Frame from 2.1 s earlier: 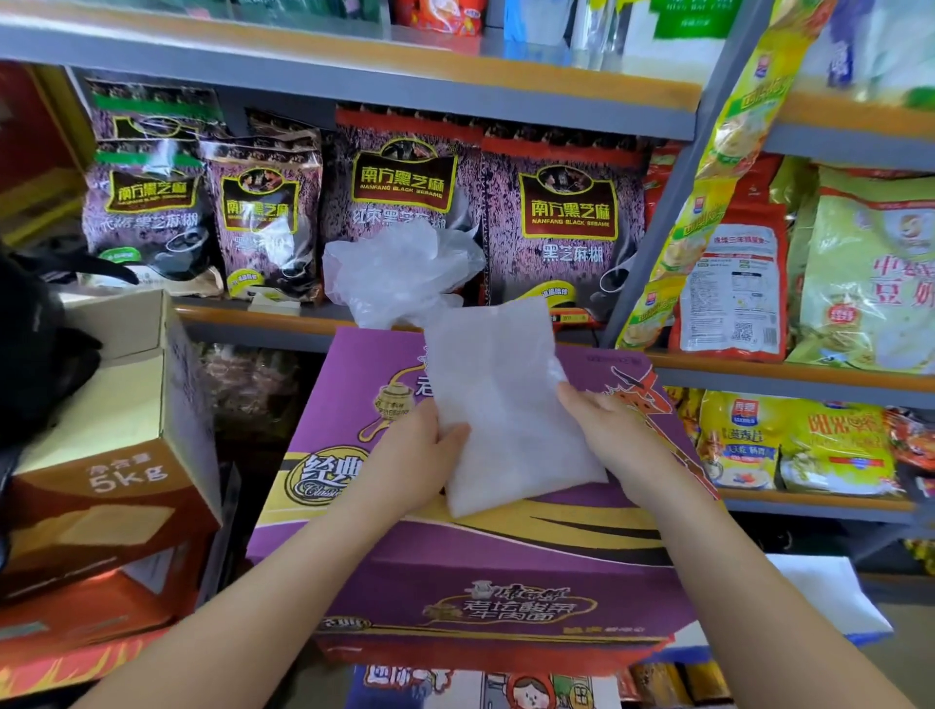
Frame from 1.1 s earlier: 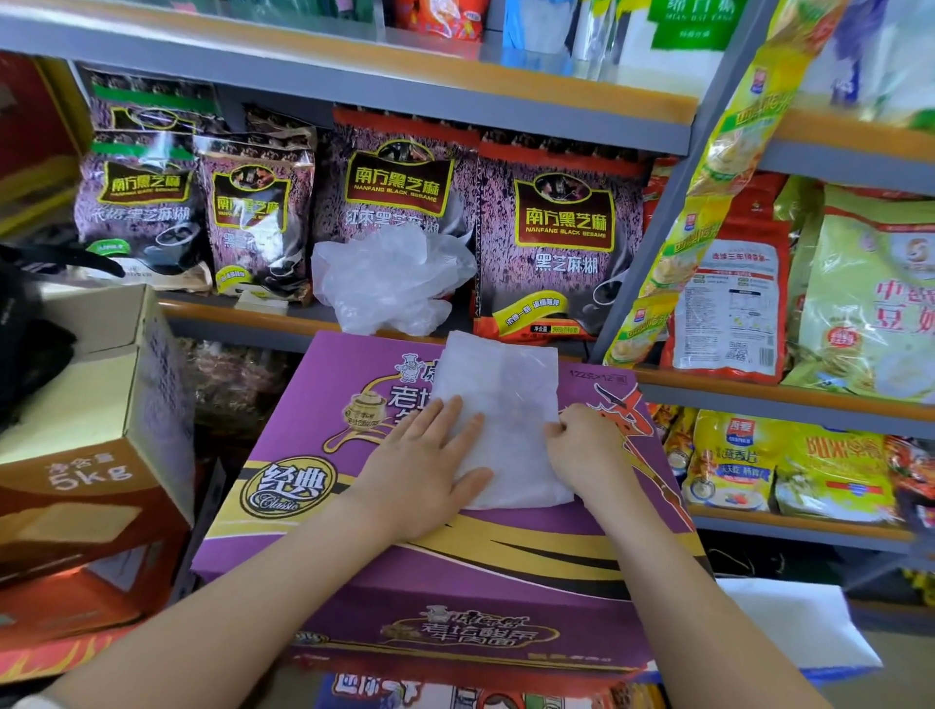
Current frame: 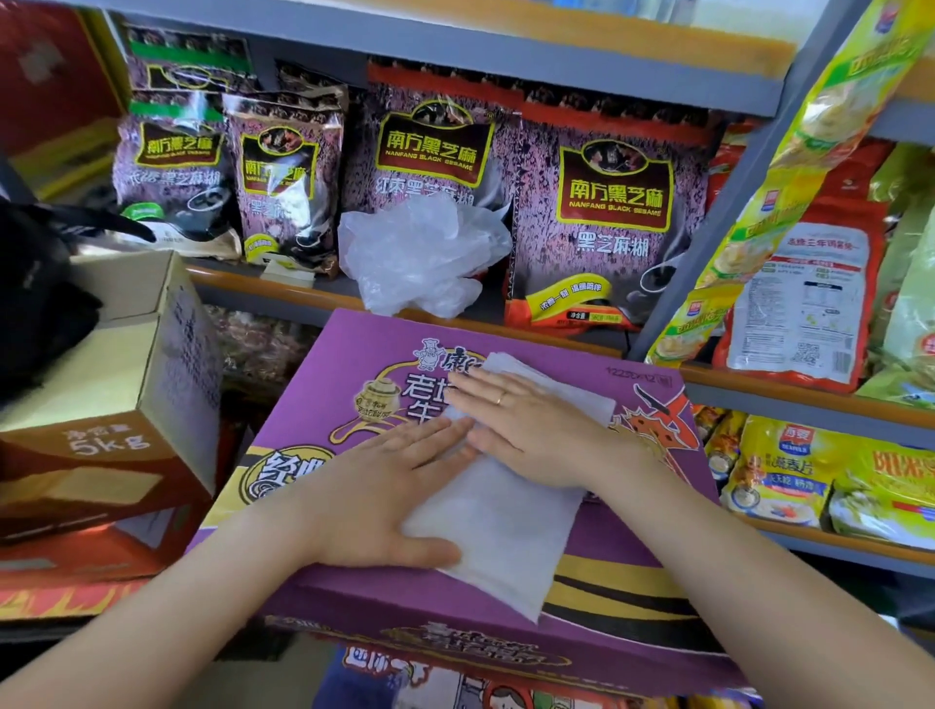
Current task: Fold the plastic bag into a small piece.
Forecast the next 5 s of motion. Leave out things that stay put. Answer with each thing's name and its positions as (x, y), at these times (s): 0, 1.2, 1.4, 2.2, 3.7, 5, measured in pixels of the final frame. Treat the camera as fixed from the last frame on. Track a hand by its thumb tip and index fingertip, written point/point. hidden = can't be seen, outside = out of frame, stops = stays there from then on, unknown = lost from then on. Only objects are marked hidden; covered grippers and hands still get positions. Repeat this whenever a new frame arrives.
folded white plastic bag: (508, 494) (470, 478) (462, 481) (476, 538) (500, 511) (498, 486)
left hand: (461, 549)/(487, 426) (495, 543)/(404, 413) (501, 542)/(398, 414) (387, 609)/(410, 572) (455, 690)/(476, 544) (456, 460)/(438, 424)
right hand: (460, 424)/(444, 380) (484, 404)/(480, 350) (446, 444)/(429, 388) (517, 461)/(485, 458) (547, 596)/(527, 474) (528, 427)/(551, 453)

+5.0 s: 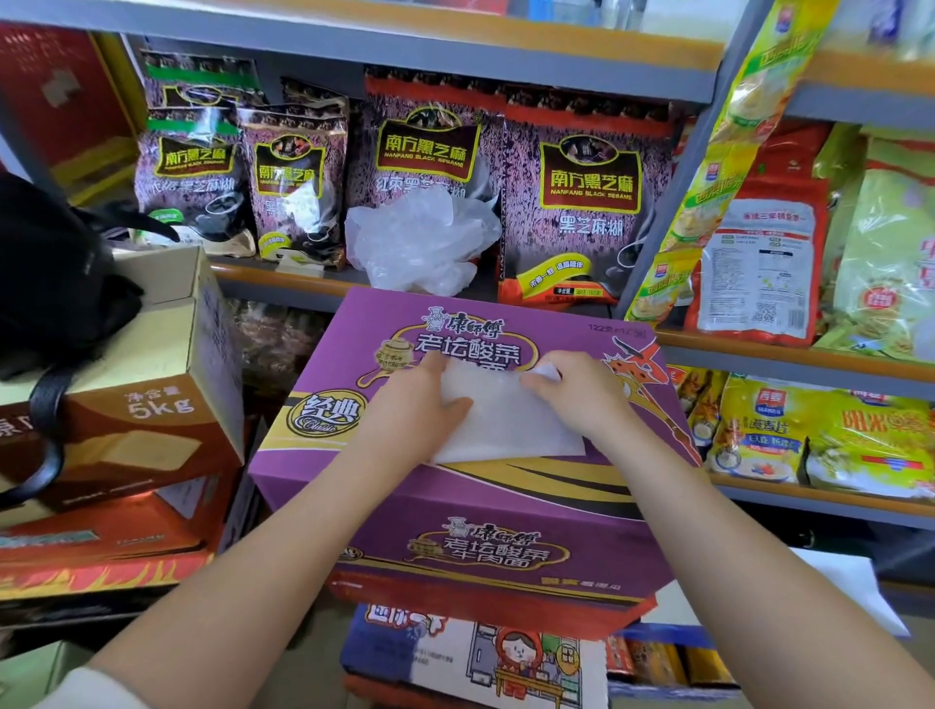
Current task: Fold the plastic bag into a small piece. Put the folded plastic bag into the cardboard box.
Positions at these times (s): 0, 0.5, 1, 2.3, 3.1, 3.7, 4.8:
folded white plastic bag: (501, 417) (504, 414) (499, 400) (496, 411) (616, 440) (882, 517) hidden
left hand: (465, 394)/(448, 368) (449, 402)/(457, 385) (479, 425)/(474, 358) (489, 423)/(456, 350) (588, 415)/(567, 393) (830, 475)/(813, 457) (709, 514)/(705, 504)
right hand: (524, 368)/(544, 389) (533, 359)/(542, 361) (466, 394)/(466, 346) (522, 386)/(521, 346) (603, 418)/(633, 406) (855, 488)/(895, 488) (745, 547)/(740, 550)

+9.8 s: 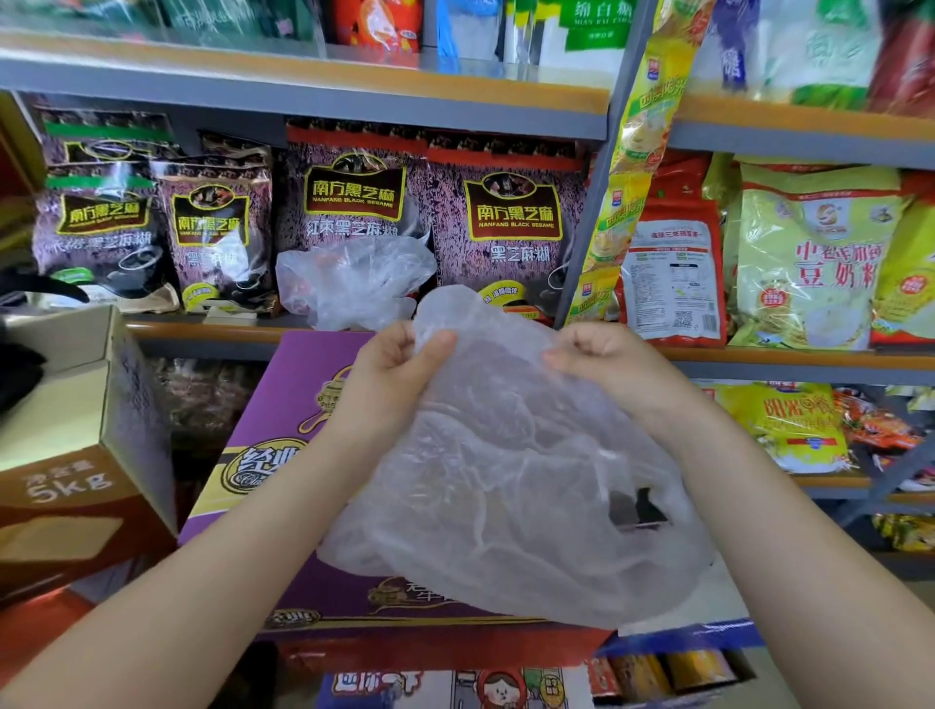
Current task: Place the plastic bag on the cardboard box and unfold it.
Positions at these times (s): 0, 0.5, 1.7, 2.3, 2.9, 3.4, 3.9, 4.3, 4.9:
translucent plastic bag with handles: (511, 468) (474, 509) (509, 500) (514, 503) (560, 473) (495, 488) (443, 520) (436, 524) (477, 516)
left hand: (449, 332)/(457, 342) (505, 367)/(495, 310) (446, 395)/(428, 394) (449, 382)/(429, 376) (437, 371)/(426, 349) (410, 350)/(410, 335) (494, 406)/(474, 387) (442, 391)/(429, 396) (528, 434)/(528, 452)
right hand: (540, 358)/(542, 367) (483, 350)/(476, 332) (591, 351)/(585, 332) (481, 372)/(497, 374) (533, 355)/(542, 355) (500, 383)/(522, 384) (481, 386)/(481, 364) (594, 396)/(593, 401) (616, 335)/(602, 332)

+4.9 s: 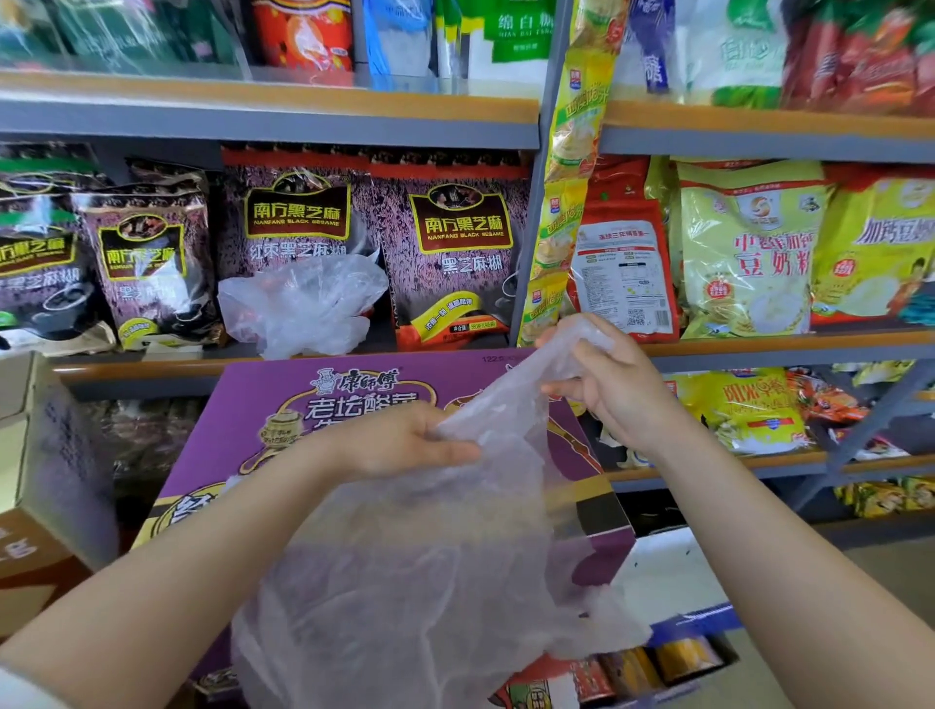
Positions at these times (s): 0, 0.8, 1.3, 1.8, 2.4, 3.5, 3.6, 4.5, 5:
translucent plastic bag with handles: (424, 548) (433, 525) (426, 414) (437, 391) (415, 395) (421, 389) (404, 398) (398, 403) (396, 398)
left hand: (479, 453)/(481, 471) (395, 403)/(362, 406) (405, 316)/(392, 276) (371, 413)/(323, 399) (304, 463)/(310, 438) (318, 348)/(323, 350) (301, 348)/(302, 353) (377, 486)/(377, 457) (357, 431)/(368, 404)
right hand: (560, 343)/(544, 342) (565, 335)/(570, 319) (432, 432)/(415, 372) (405, 408)/(417, 402) (466, 425)/(453, 412) (335, 467)/(322, 466) (279, 475)/(270, 467) (555, 412)/(557, 426) (578, 429)/(558, 381)

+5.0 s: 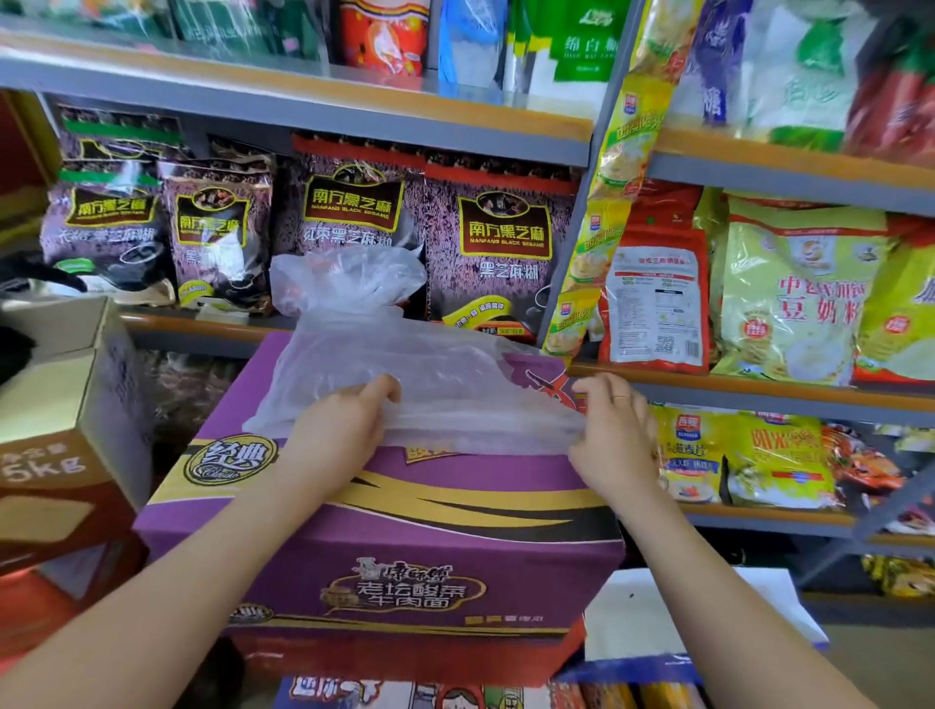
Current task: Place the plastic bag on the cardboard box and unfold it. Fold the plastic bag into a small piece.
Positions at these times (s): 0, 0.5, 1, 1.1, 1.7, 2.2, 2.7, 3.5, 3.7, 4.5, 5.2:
translucent plastic bag with handles: (416, 383) (397, 379) (394, 386) (398, 405) (372, 459) (412, 479) (412, 482) (400, 495) (398, 493) (388, 461) (393, 457)
left hand: (377, 408)/(390, 385) (286, 433)/(283, 408) (259, 409)/(297, 387) (263, 460)/(310, 445) (329, 435)/(332, 372) (413, 341)/(413, 327) (429, 353)/(416, 365) (404, 358)/(396, 359) (352, 360)/(331, 366) (296, 336)/(305, 319) (194, 518)/(175, 548)
right hand: (586, 441)/(574, 391) (460, 424)/(444, 414) (489, 421)/(440, 421) (497, 453)/(453, 465) (377, 432)/(404, 368) (460, 345)/(465, 349) (512, 359)/(533, 387) (421, 397)/(432, 363) (473, 392)/(492, 366) (431, 403)/(455, 368) (226, 471)/(237, 483)

